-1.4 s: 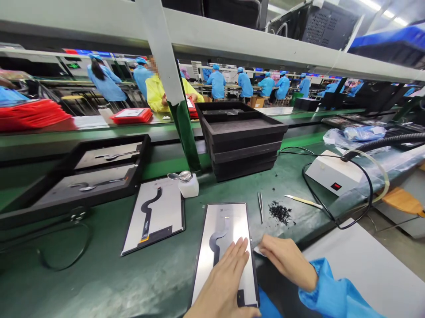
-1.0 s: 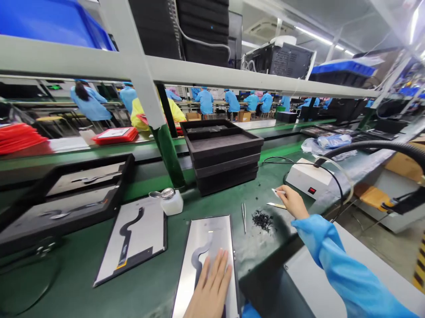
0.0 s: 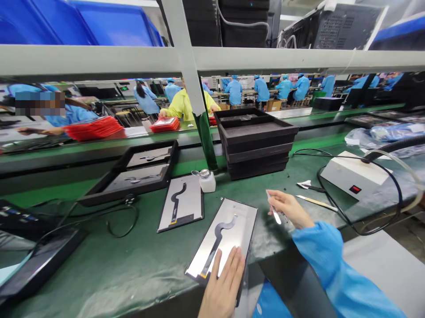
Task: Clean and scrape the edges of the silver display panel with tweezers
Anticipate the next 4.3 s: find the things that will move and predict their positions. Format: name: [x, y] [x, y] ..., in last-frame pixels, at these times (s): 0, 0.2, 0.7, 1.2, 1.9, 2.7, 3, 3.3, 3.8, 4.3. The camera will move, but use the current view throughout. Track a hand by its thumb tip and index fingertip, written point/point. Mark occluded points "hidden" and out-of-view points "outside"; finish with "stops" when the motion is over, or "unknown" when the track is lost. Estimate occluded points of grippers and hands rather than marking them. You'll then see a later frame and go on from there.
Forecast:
silver display panel with black flex cable: [224, 245] [237, 245] [239, 242] stops
metal tweezers: [274, 208] [285, 239] [276, 275] [270, 279] [269, 274] [269, 274] [268, 272] [268, 273] stops
left hand: [225, 282]/[245, 257] [236, 287]/[251, 268] [251, 296]/[253, 263] [238, 282]/[253, 261] [238, 283]/[254, 259] [237, 283]/[252, 261] stops
right hand: [268, 198]/[265, 193] [283, 235]/[275, 237] [276, 278]/[271, 275] [270, 286]/[264, 282] [272, 278]/[267, 280] [267, 270]/[271, 290] [264, 268]/[270, 285] [267, 268]/[266, 282] [270, 276]/[266, 282] [270, 276]/[268, 288]

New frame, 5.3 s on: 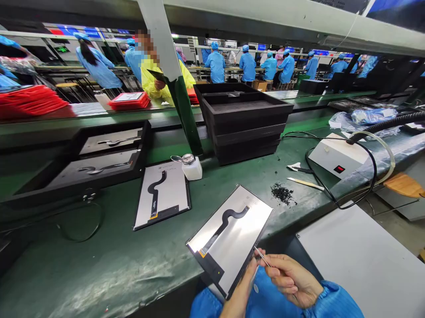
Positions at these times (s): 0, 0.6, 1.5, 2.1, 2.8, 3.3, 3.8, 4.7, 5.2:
right hand: [264, 257]/[261, 265] [265, 251]/[272, 266] [266, 255]/[266, 271] [265, 257]/[263, 275] [267, 257]/[263, 277] [269, 260]/[265, 278] [266, 263]/[266, 283] [270, 258]/[262, 275] [268, 260]/[262, 275]

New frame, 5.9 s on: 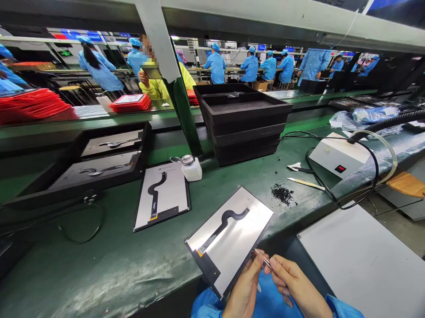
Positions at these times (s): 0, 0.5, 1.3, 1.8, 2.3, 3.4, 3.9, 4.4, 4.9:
left hand: [261, 255]/[262, 253] [262, 252]/[262, 258] [260, 253]/[261, 258] [259, 256]/[259, 256] [257, 261]/[260, 259] [258, 261]/[262, 265] [256, 260]/[264, 261] outside/[225, 280] [206, 291]/[232, 259]
right hand: [271, 255]/[267, 274] [266, 255]/[270, 272] [264, 257]/[266, 276] [261, 260]/[267, 277] [260, 268]/[265, 279] [259, 260]/[267, 280] [259, 264]/[268, 282] [257, 265]/[265, 278] [260, 262]/[268, 272]

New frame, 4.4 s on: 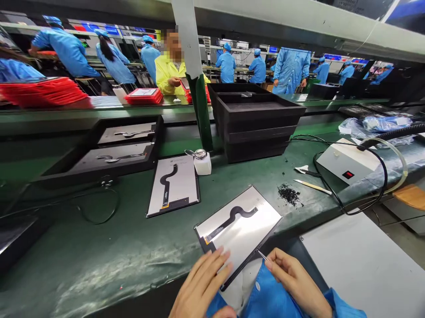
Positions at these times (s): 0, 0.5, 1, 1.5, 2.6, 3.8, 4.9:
metal tweezers: [267, 260] [269, 256] [268, 255] [268, 255] [269, 253] [273, 250] [277, 246]
left hand: [236, 317]/[233, 269] [213, 279]/[239, 251] [211, 278]/[239, 250] [212, 278]/[239, 250] [212, 277]/[240, 251] [210, 278]/[238, 251] [209, 278]/[239, 250]
right hand: [264, 258]/[269, 272] [266, 255]/[272, 267] [268, 252]/[269, 263] [266, 253]/[270, 264] [269, 249]/[267, 263] [273, 245]/[268, 258] [278, 241]/[273, 254]

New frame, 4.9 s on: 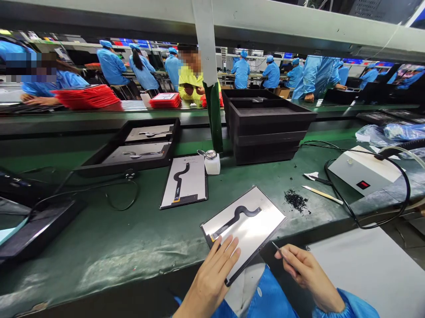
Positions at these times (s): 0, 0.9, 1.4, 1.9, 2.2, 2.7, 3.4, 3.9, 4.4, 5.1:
silver display panel with black flex cable: [243, 231] [243, 231] [243, 230] [247, 223] stops
metal tweezers: [280, 251] [289, 244] [287, 242] [287, 240] [293, 236] [305, 237] [311, 204] [282, 173] [291, 178] [262, 174]
left hand: [211, 273]/[241, 249] [211, 275]/[241, 249] [223, 265]/[242, 247] [280, 229]/[281, 227] [287, 222]/[288, 227] [282, 193]/[281, 201] [308, 201]/[303, 209] [294, 181]/[287, 180] [296, 182]/[295, 183] [267, 176]/[270, 175]
right hand: [281, 245]/[275, 259] [291, 239]/[283, 250] [288, 241]/[281, 250] [291, 240]/[285, 250] [298, 238]/[289, 244] [311, 239]/[299, 244] [317, 201]/[315, 202] [308, 187]/[305, 190] [302, 188]/[292, 188] [304, 191]/[302, 197]

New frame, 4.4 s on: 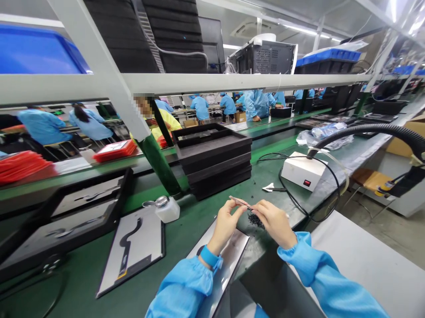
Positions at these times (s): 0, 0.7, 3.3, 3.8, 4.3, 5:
metal tweezers: [241, 202] [193, 218] hidden hidden [249, 299] [247, 297]
left hand: [245, 205]/[246, 205] [198, 218]/[201, 216] unknown
right hand: [253, 209]/[249, 210] [262, 208]/[263, 214] unknown

